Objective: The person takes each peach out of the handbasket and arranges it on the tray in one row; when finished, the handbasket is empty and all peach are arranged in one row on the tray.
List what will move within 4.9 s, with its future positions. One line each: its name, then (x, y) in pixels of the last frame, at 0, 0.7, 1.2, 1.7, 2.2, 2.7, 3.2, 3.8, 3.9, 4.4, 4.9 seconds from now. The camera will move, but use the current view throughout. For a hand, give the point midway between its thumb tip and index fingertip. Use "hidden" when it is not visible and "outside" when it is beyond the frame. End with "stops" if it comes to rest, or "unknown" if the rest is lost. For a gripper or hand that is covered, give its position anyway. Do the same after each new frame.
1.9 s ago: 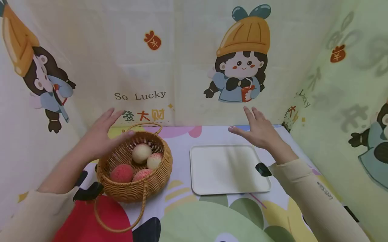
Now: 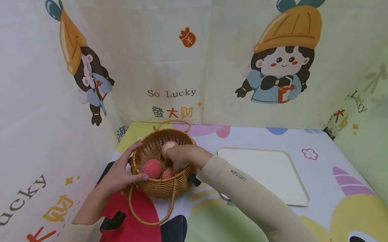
pink and cream peach: (169, 174) (168, 174) (167, 157) (204, 139) (241, 140) (234, 161) stops
right hand: (168, 173) (168, 173) (167, 157) (206, 135) (243, 136) (232, 160) (232, 164) (227, 154) (221, 146) (176, 144) (172, 155)

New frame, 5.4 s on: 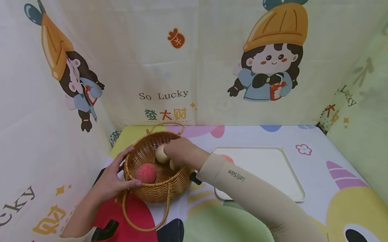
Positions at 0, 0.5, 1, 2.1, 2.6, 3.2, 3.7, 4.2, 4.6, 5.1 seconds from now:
cream peach with red blush: (175, 165) (174, 166) (163, 161) (245, 142) (244, 160) (244, 162) stops
right hand: (174, 163) (175, 163) (161, 163) (243, 143) (244, 161) (245, 164) (227, 147) (162, 137) (150, 151) (158, 155)

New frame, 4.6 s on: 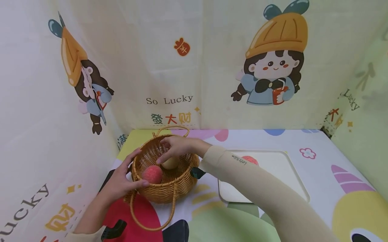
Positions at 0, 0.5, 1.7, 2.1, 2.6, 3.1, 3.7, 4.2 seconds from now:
cream peach with pink blush: (170, 161) (169, 160) (168, 166) (165, 161) (195, 144) (249, 135) (274, 160) (269, 165)
right hand: (157, 152) (164, 157) (166, 164) (165, 158) (198, 139) (255, 132) (276, 156) (270, 167)

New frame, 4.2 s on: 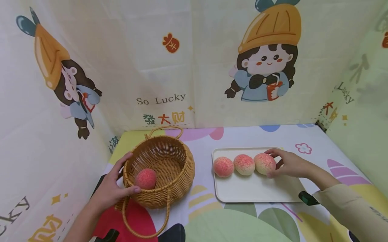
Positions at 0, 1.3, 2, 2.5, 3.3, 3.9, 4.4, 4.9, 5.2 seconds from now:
deep pink peach: (145, 179) (145, 179) (145, 179) (145, 179) (148, 184) (148, 185) (153, 162) (181, 129) (225, 126)
right hand: (267, 165) (219, 131) (144, 153) (148, 166) (150, 183) (149, 187) (151, 164) (185, 129) (228, 124)

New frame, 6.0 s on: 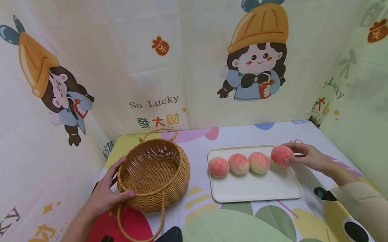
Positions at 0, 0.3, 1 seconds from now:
right hand: (287, 153) (284, 159) (282, 163)

